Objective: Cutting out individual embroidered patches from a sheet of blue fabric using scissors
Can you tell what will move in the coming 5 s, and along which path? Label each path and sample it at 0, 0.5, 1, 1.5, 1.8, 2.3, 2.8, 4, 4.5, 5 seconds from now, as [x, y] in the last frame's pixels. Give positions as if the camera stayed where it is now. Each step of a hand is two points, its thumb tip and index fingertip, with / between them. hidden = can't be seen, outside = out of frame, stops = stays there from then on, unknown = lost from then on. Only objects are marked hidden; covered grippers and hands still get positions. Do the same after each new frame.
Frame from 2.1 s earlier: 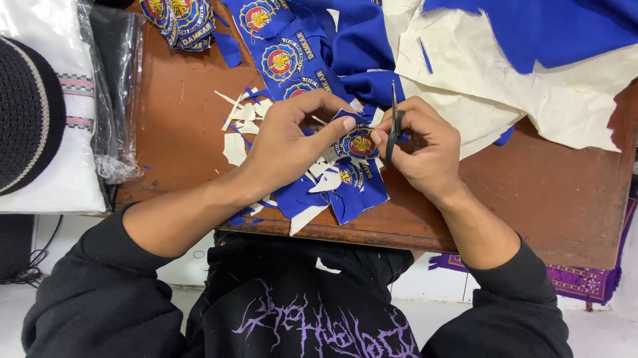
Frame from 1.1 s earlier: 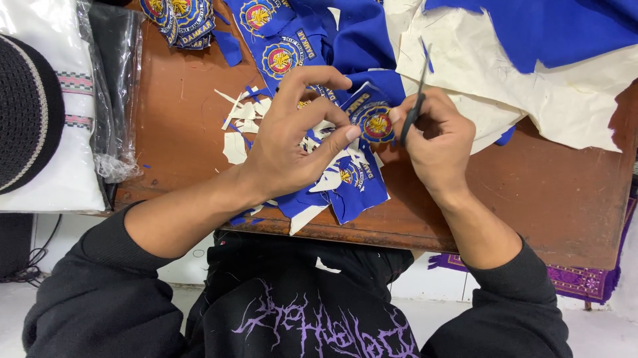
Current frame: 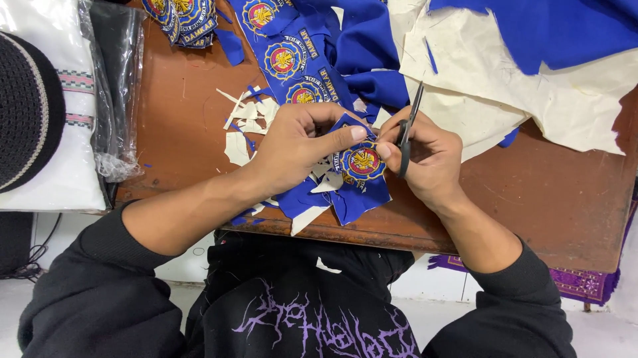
black-handled scissors: [409, 129] [406, 124] [407, 123] [413, 119] [387, 159] [384, 161] [384, 158] [383, 155] stops
blue embroidered DAMKAR patch: [359, 152] [353, 156] [354, 150] [346, 128] [337, 125] [341, 134] [341, 135] [339, 128] [341, 122] [340, 122]
left hand: [363, 130]/[369, 128] [363, 139]/[364, 137] [364, 141]/[362, 138] [359, 119]/[360, 106] [350, 115]/[352, 102] [354, 125]/[319, 146] [354, 126]/[303, 145] [349, 120]/[356, 113] [350, 117]/[305, 142] [349, 116]/[299, 139]
right hand: [375, 141]/[380, 144] [373, 137]/[376, 139] [376, 136]/[381, 140] [385, 140]/[387, 157] [390, 186]/[381, 180] [389, 185]/[395, 187] [385, 184]/[394, 187] [384, 182]/[395, 183] stops

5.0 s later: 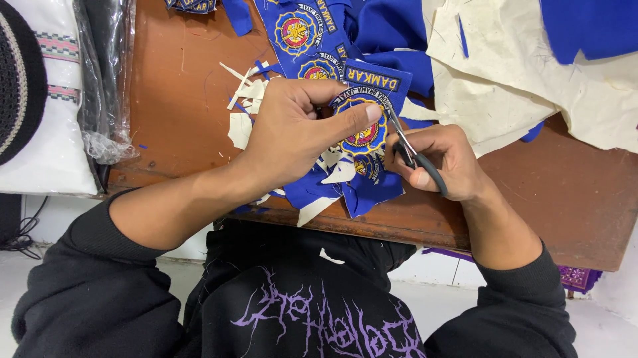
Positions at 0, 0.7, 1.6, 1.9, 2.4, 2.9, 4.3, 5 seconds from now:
black-handled scissors: [407, 146] [405, 145] [405, 146] [406, 152] [407, 155] [405, 156] [424, 117] [402, 146]
blue embroidered DAMKAR patch: [366, 112] [367, 112] [361, 103] [367, 114] [372, 123] [371, 123] [366, 127] [360, 115]
left hand: [376, 106]/[316, 129] [377, 106]/[314, 129] [374, 102]/[380, 82] [382, 116]/[385, 83] [384, 122]/[365, 129] [385, 120]/[371, 125] [376, 124]/[374, 121] [371, 107]/[373, 100]
right hand: [407, 177]/[415, 180] [409, 176]/[415, 180] [415, 176]/[395, 173] [412, 177]/[395, 176] [405, 177]/[393, 172] [403, 179]/[390, 172] [391, 127]/[393, 129] [380, 167]/[395, 162]

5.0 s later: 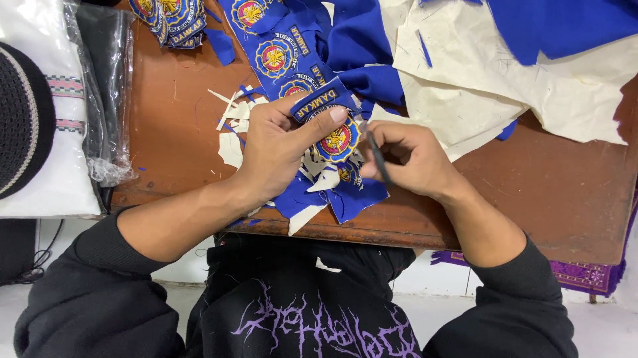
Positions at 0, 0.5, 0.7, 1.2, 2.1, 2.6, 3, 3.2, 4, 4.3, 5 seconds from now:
black-handled scissors: [375, 149] [390, 125] [380, 132] [374, 152] stops
right hand: [355, 169]/[370, 165] [362, 148]/[368, 152] [364, 165]/[370, 160] [366, 186]/[366, 173] [360, 182]/[365, 175] [362, 182]/[368, 178] [364, 183]/[370, 181] [364, 183]/[372, 181] [363, 184]/[372, 180] [362, 185]/[371, 180] [372, 183]/[363, 183]

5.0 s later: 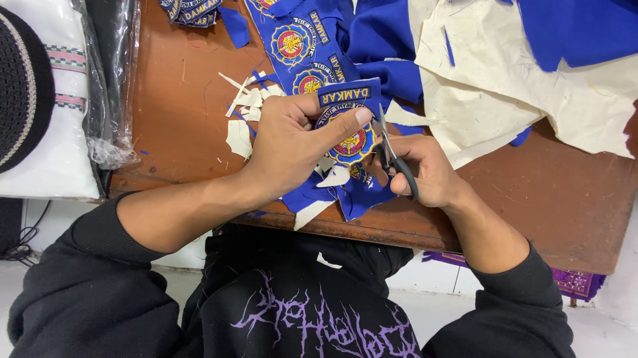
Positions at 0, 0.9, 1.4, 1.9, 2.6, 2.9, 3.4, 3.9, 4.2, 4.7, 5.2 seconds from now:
black-handled scissors: [390, 155] [399, 144] [393, 154] [389, 153] [387, 150] [388, 151] [391, 155] stops
blue embroidered DAMKAR patch: [350, 121] [336, 104] [337, 104] [346, 117] [348, 119] [348, 120] [353, 126] [350, 125] [350, 125] [350, 125] [353, 130]
left hand: [359, 116]/[357, 108] [349, 95]/[348, 86] [354, 95]/[355, 89] [361, 108]/[299, 129] [364, 110]/[357, 124] [365, 111]/[356, 129] [368, 117]/[315, 141] [365, 115]/[334, 141] [366, 116]/[327, 141] [366, 116]/[340, 140] [369, 121]/[358, 140]
right hand: [393, 185]/[377, 183] [390, 170]/[386, 176] [391, 181]/[401, 185] [386, 178]/[398, 183] [387, 177]/[397, 177] [390, 178]/[398, 181] [398, 180]/[394, 184] [390, 181]/[396, 184] [387, 185]/[398, 184] [391, 186]/[397, 185] [393, 189]/[392, 185]

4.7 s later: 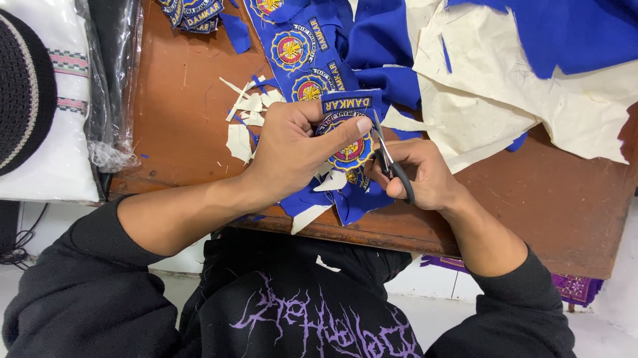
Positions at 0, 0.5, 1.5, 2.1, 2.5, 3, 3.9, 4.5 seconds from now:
left hand: [365, 122]/[339, 145] [367, 127]/[357, 145] [366, 127]/[316, 151] [369, 126]/[336, 145] [368, 129]/[339, 151] [368, 134]/[361, 147] [369, 133]/[372, 130] [368, 132]/[367, 138]

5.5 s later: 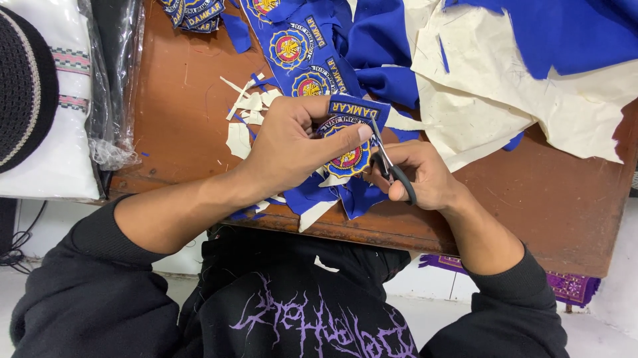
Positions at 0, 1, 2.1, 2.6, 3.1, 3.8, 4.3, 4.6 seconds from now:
left hand: [367, 129]/[363, 132] [364, 124]/[301, 136] [367, 125]/[299, 135] [364, 119]/[305, 138] [364, 122]/[300, 137] [366, 124]/[306, 139] [362, 119]/[333, 142] [361, 122]/[324, 145]

